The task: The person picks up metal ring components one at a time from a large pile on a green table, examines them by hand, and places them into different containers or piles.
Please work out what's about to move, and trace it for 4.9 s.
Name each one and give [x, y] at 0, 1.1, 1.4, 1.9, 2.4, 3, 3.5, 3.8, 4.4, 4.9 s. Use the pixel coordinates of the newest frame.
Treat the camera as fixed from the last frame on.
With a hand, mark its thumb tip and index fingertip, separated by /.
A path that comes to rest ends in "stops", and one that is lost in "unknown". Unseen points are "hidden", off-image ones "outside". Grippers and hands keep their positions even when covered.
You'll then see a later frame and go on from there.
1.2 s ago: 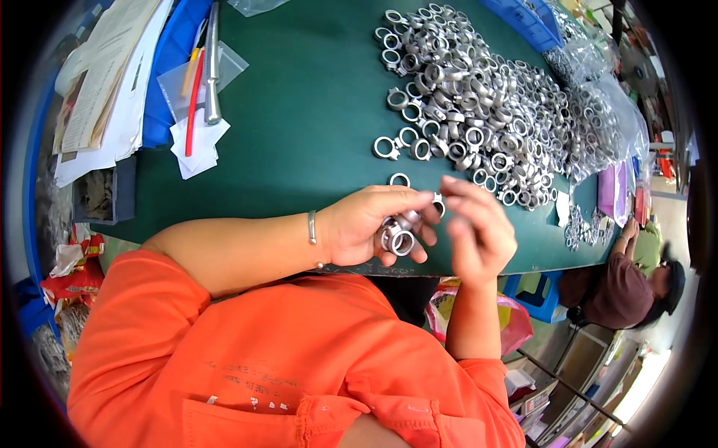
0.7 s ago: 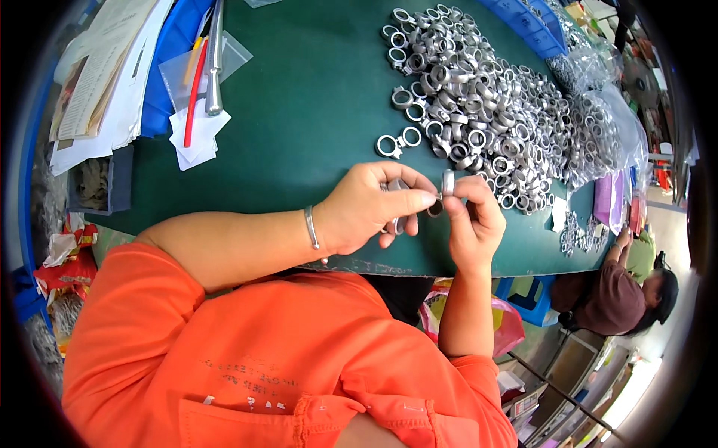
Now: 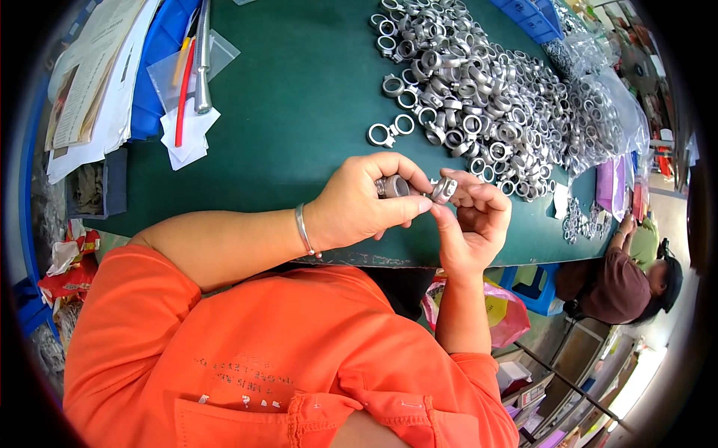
bunch of silver metal rings: [392, 188] [438, 212] [512, 281] hidden hidden hidden hidden hidden hidden hidden
silver metal ring: hidden hidden [403, 200] [403, 200] [420, 190] [433, 200] [436, 197] [438, 196] hidden hidden
silver metal ring: [431, 195] [431, 195] [431, 195] [431, 195] hidden hidden hidden [406, 164] [424, 183] [428, 192]
left hand: [422, 204]/[424, 195] [412, 239]/[427, 236] [401, 190]/[425, 187] [353, 193]/[368, 154] [397, 158]/[396, 151] [416, 202]/[413, 199] [399, 169]/[416, 190] [394, 150]/[405, 160] [406, 176]/[420, 169] [410, 190]/[420, 180]
right hand: [433, 207]/[471, 188] [465, 187]/[446, 174] [529, 277]/[525, 268] [513, 288]/[523, 285] [401, 197]/[412, 190] [425, 207]/[440, 192] [417, 221]/[406, 216] [409, 179]/[423, 149] [419, 196]/[435, 173] [428, 202]/[420, 178]

